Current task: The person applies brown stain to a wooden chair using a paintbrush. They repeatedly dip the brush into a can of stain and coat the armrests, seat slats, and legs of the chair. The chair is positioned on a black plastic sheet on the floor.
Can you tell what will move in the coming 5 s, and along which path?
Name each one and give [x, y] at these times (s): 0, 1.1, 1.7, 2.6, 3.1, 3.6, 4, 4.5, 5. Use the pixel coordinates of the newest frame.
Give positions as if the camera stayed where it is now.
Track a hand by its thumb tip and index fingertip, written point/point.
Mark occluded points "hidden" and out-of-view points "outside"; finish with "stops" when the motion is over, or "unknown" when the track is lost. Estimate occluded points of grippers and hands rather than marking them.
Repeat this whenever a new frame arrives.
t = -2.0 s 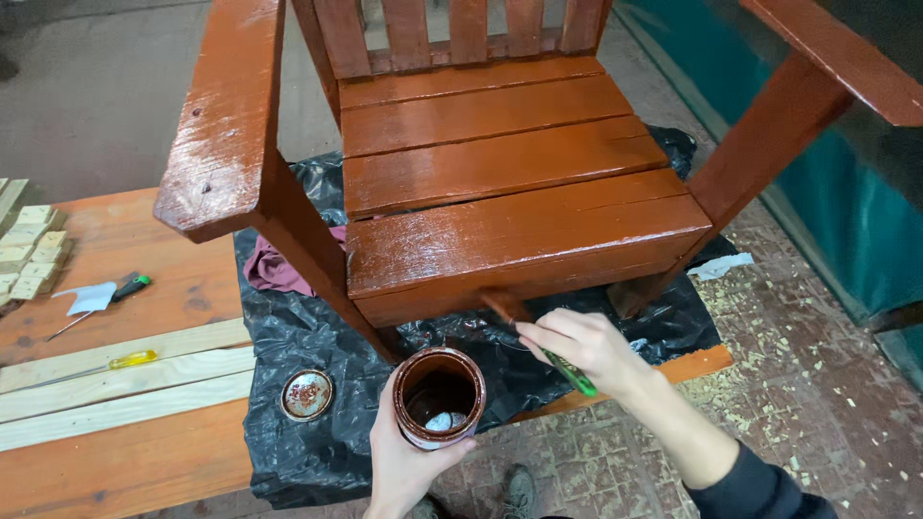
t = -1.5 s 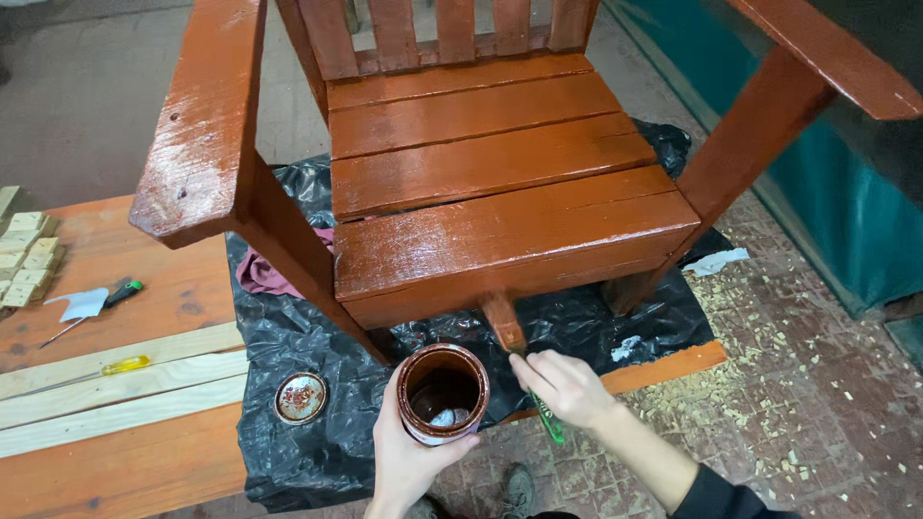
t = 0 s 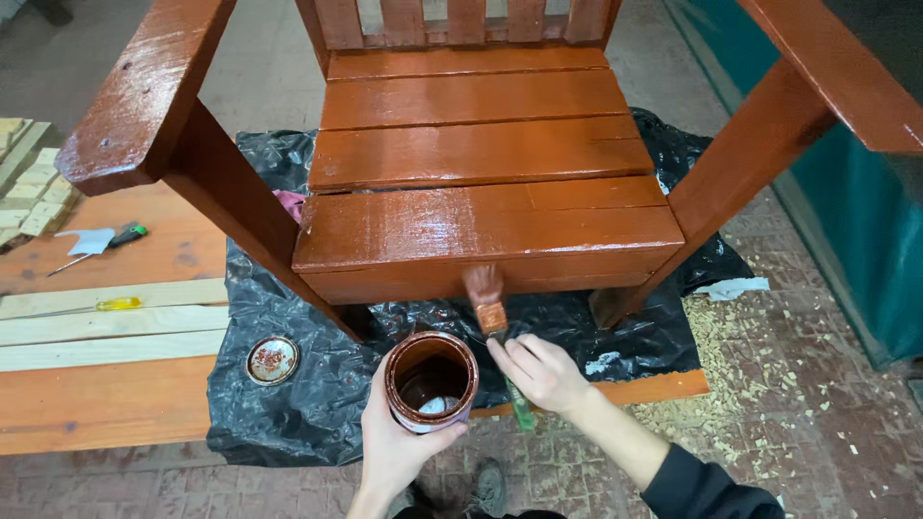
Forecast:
open can of brown stain: [431, 381] [404, 392] [435, 373] [471, 365] [473, 359] [471, 361] [464, 370] [475, 366] [477, 362]
green-handled paintbrush: [502, 347] [507, 356] [533, 339] [580, 318] [604, 289] [610, 301] [534, 286] [586, 337] [583, 342]
left hand: [462, 418]/[401, 347] [429, 442]/[388, 351] [467, 422]/[411, 341] [509, 402]/[439, 333] [508, 402]/[447, 330] [505, 401]/[442, 330] [502, 409]/[439, 338] [510, 406]/[445, 336] [512, 403]/[449, 333]
right hand: [507, 349]/[491, 340] [493, 348]/[494, 335] [516, 340]/[513, 327] [557, 315]/[556, 301] [592, 282]/[582, 281] [594, 286]/[585, 283] [519, 286]/[511, 277] [580, 336]/[591, 326] [572, 343]/[569, 328]

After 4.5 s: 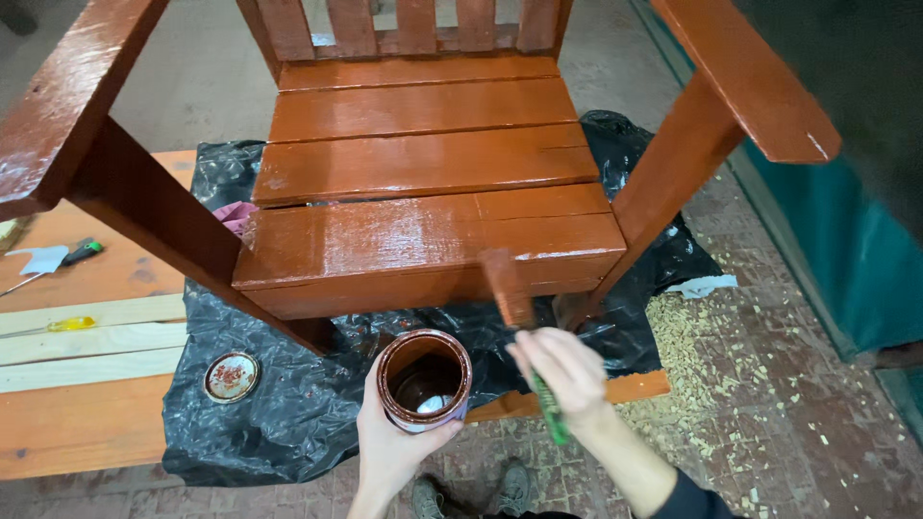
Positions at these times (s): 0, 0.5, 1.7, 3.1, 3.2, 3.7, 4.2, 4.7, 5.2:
open can of brown stain: [424, 379] [426, 375] [492, 358] [493, 349] [494, 350] [506, 349] [540, 343] [559, 337] [582, 338]
green-handled paintbrush: [528, 346] [535, 349] [602, 331] [558, 370] [563, 364] [596, 345] [623, 332] [690, 341] [699, 338]
left hand: [458, 419]/[395, 349] [460, 415]/[398, 346] [521, 403]/[461, 323] [531, 402]/[468, 315] [534, 403]/[471, 314] [534, 393]/[480, 313] [575, 397]/[518, 308] [598, 390]/[539, 305] [625, 390]/[558, 308]
right hand: [523, 346]/[531, 335] [525, 351]/[521, 336] [581, 332]/[589, 321] [554, 361]/[553, 355] [560, 357]/[558, 348] [582, 343]/[587, 341] [610, 337]/[601, 333] [671, 330]/[664, 329] [686, 330]/[677, 329]

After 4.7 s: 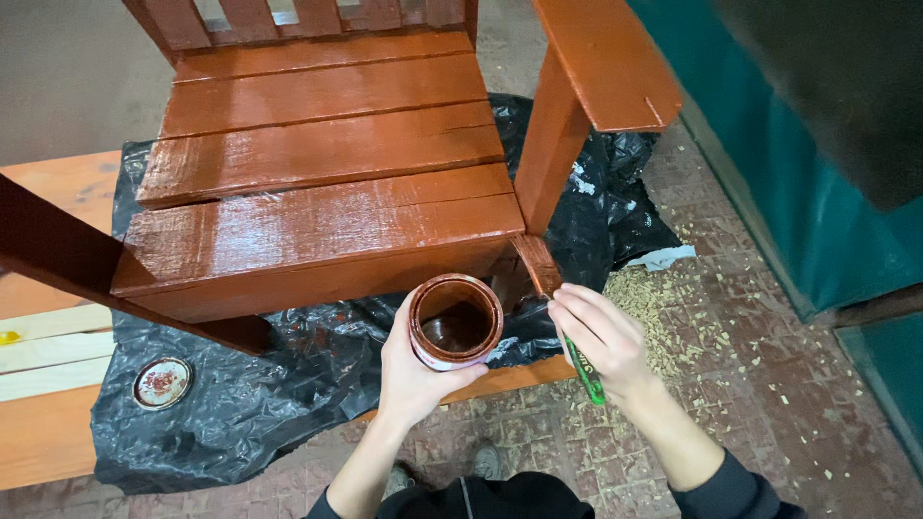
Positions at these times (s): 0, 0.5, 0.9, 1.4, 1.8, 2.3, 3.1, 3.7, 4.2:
open can of brown stain: [454, 321] [480, 320] [487, 325] [442, 361] [387, 380] [349, 398] [335, 415] [249, 415] [174, 442]
green-handled paintbrush: [562, 317] [573, 314] [569, 306] [560, 335] [418, 383] [367, 399] [346, 418] [356, 358] [181, 352]
left hand: [492, 372]/[434, 290] [521, 370]/[457, 292] [526, 373]/[459, 295] [469, 400]/[404, 333] [418, 413]/[363, 348] [382, 424]/[335, 362] [372, 446]/[321, 382] [292, 447]/[209, 393] [220, 467]/[112, 432]
right hand: [544, 307]/[538, 307] [561, 307]/[553, 306] [561, 306]/[558, 303] [546, 338]/[561, 325] [405, 389]/[405, 374] [353, 402]/[352, 390] [338, 412]/[343, 398] [351, 343]/[358, 331] [170, 354]/[164, 351]

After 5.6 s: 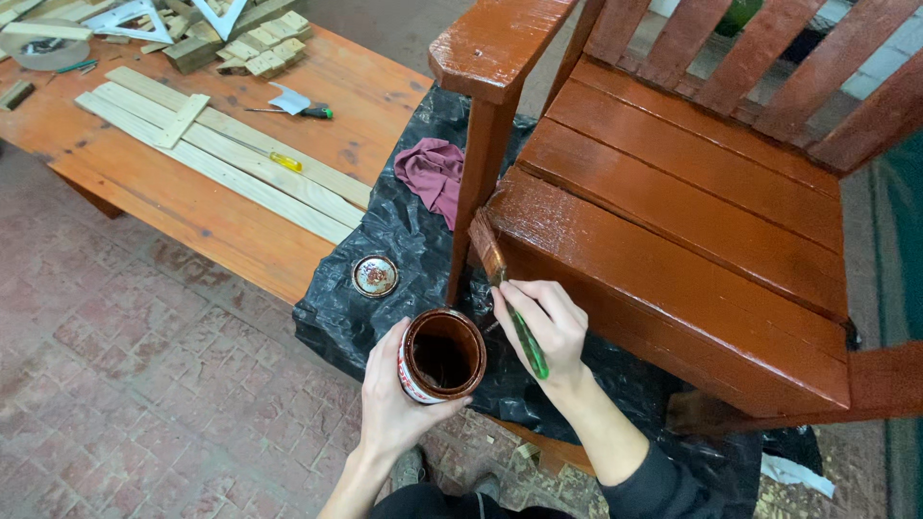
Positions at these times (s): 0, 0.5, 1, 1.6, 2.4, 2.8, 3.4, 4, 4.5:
open can of brown stain: [440, 356] [439, 351] [422, 348] [456, 359] [415, 361] [387, 322] [399, 319] [405, 326] [414, 333]
green-handled paintbrush: [508, 294] [508, 324] [492, 325] [588, 383] [490, 323] [499, 331] [500, 343] [514, 332] [516, 329]
left hand: [467, 402]/[407, 323] [460, 396]/[406, 315] [440, 393]/[395, 310] [468, 407]/[434, 321] [424, 408]/[393, 320] [388, 366]/[375, 282] [410, 373]/[388, 284] [419, 381]/[392, 291] [429, 391]/[402, 296]
right hand: [492, 293]/[499, 289] [497, 322]/[500, 316] [486, 321]/[488, 314] [577, 369]/[578, 371] [487, 317]/[491, 315] [503, 329]/[508, 332] [502, 334]/[506, 338] [513, 335]/[517, 337] [517, 326]/[516, 335]

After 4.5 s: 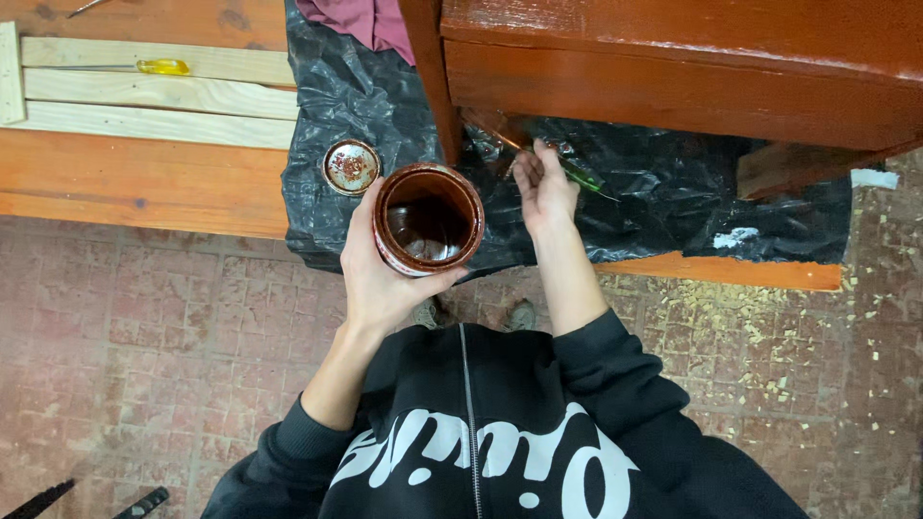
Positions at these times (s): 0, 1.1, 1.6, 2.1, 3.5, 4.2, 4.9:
open can of brown stain: [427, 221] [426, 213] [426, 213] [425, 208] [387, 217] [364, 209] [362, 203]
green-handled paintbrush: [537, 154] [522, 156] [527, 157] [535, 151] [483, 188] [484, 189] [495, 194]
left hand: [474, 278]/[390, 182] [467, 265]/[387, 178] [467, 266]/[388, 183] [467, 263]/[385, 173] [437, 262]/[353, 185] [419, 256]/[327, 176] [417, 248]/[328, 169]
right hand: [537, 150]/[539, 161] [525, 156]/[531, 157] [528, 155]/[535, 155] [541, 143]/[547, 148] [481, 185]/[482, 181] [482, 189]/[483, 189] [494, 188]/[495, 184]

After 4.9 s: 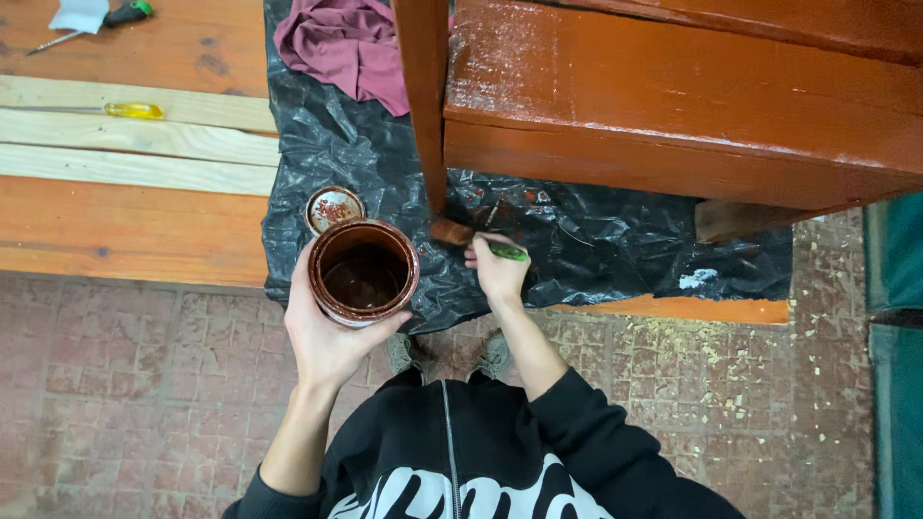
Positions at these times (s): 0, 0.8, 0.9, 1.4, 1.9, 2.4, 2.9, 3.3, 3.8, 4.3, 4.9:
open can of brown stain: [363, 272] [387, 273] [383, 270] [382, 272] [380, 273] [396, 271] [398, 270] [368, 269] [380, 271] [373, 269] [396, 269]
green-handled paintbrush: [479, 242] [501, 231] [506, 227] [488, 231] [485, 234] [481, 239] [500, 244] [490, 232] [478, 237] [487, 232] [492, 226]
left hand: [418, 315]/[329, 239] [437, 314]/[353, 237] [435, 315]/[349, 239] [435, 315]/[349, 239] [432, 316]/[346, 239] [445, 320]/[362, 239] [448, 315]/[364, 234] [421, 312]/[331, 239] [432, 315]/[345, 236] [428, 314]/[339, 235] [446, 313]/[364, 233]
right hand: [479, 237]/[479, 233] [498, 225]/[500, 220] [502, 230]/[504, 225] [488, 226]/[489, 224] [480, 236]/[482, 230] [481, 240]/[484, 232] [495, 237]/[496, 232] [488, 230]/[488, 223] [482, 235]/[483, 230] [485, 231]/[485, 227] [495, 228]/[499, 216]

